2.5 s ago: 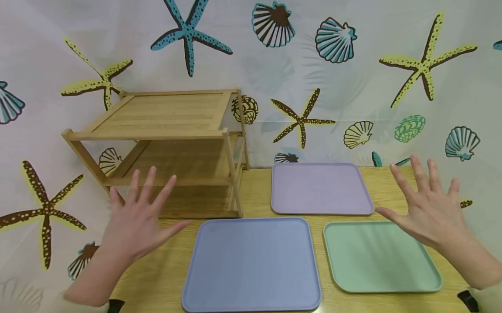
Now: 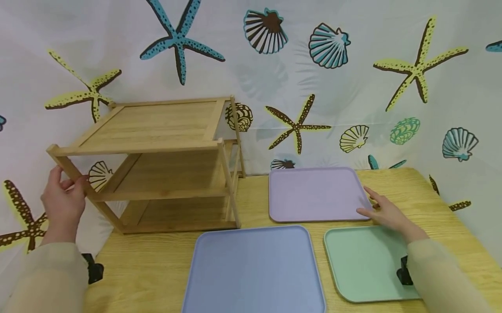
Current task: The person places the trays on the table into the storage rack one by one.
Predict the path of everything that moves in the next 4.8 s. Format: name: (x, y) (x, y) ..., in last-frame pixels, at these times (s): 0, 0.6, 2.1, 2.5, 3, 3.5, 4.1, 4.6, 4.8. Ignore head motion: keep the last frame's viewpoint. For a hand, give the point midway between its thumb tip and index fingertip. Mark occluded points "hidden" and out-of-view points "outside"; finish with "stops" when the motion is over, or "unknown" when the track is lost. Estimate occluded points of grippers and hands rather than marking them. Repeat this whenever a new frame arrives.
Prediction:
purple plastic tray: (318, 193) (315, 197) (327, 184) (333, 172) (324, 140) (277, 108) (228, 115) (204, 120) (196, 121)
right hand: (337, 193) (335, 198) (350, 188) (362, 179) (364, 153) (323, 120) (272, 116) (245, 119) (236, 124)

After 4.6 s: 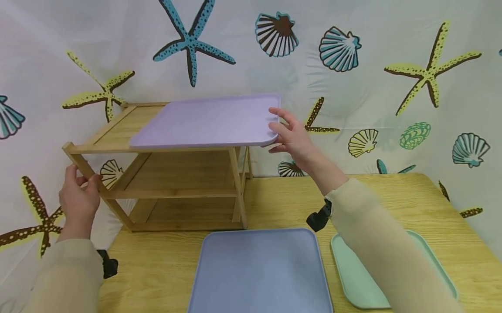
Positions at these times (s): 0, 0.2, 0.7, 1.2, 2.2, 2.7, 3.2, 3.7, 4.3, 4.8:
purple plastic tray: (214, 121) (206, 122) (204, 122) (189, 122) (166, 120) stops
right hand: (255, 121) (245, 125) (239, 135) (222, 138) (198, 132) (199, 130) (239, 145) (289, 202) (308, 238) (296, 244)

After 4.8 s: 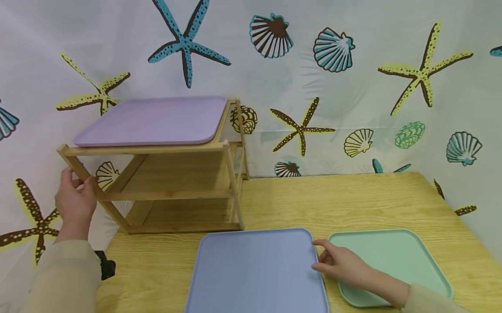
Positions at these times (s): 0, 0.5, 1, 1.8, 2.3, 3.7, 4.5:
blue plastic tray: (256, 273) (255, 273) (257, 272) (259, 269) (259, 269) (218, 245) (187, 234)
right hand: (292, 244) (290, 251) (293, 247) (290, 241) (292, 240) (273, 218) (245, 214)

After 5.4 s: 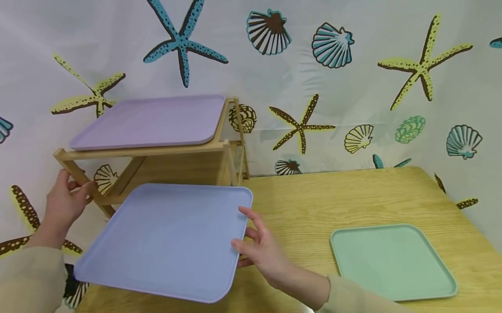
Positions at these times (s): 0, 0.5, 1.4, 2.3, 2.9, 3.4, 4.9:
blue plastic tray: (175, 237) (158, 224) (161, 199) (164, 189) (166, 185) (170, 175) (177, 168)
right hand: (224, 217) (203, 208) (208, 191) (202, 203) (204, 197) (201, 191) (286, 207)

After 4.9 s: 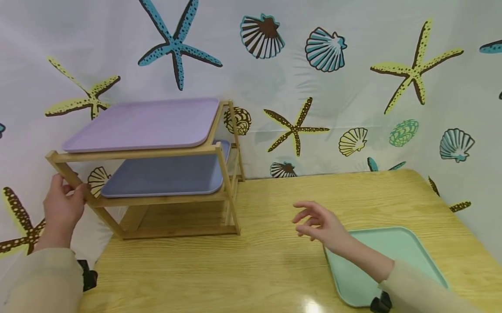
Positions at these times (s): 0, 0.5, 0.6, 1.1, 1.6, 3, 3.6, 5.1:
green plastic tray: (384, 265) (384, 265) (384, 265) (384, 265) (385, 267) (318, 232) (264, 250) (182, 241)
right hand: (278, 209) (368, 228) (382, 233) (394, 247) (392, 248) (346, 228) (296, 239) (207, 235)

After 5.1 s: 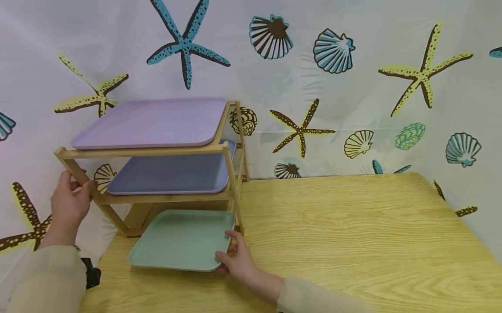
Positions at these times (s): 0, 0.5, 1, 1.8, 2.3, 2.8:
green plastic tray: (187, 239) (188, 231) (191, 223) (190, 211) stops
right hand: (211, 234) (210, 232) (213, 231) (208, 220) (209, 217) (225, 219)

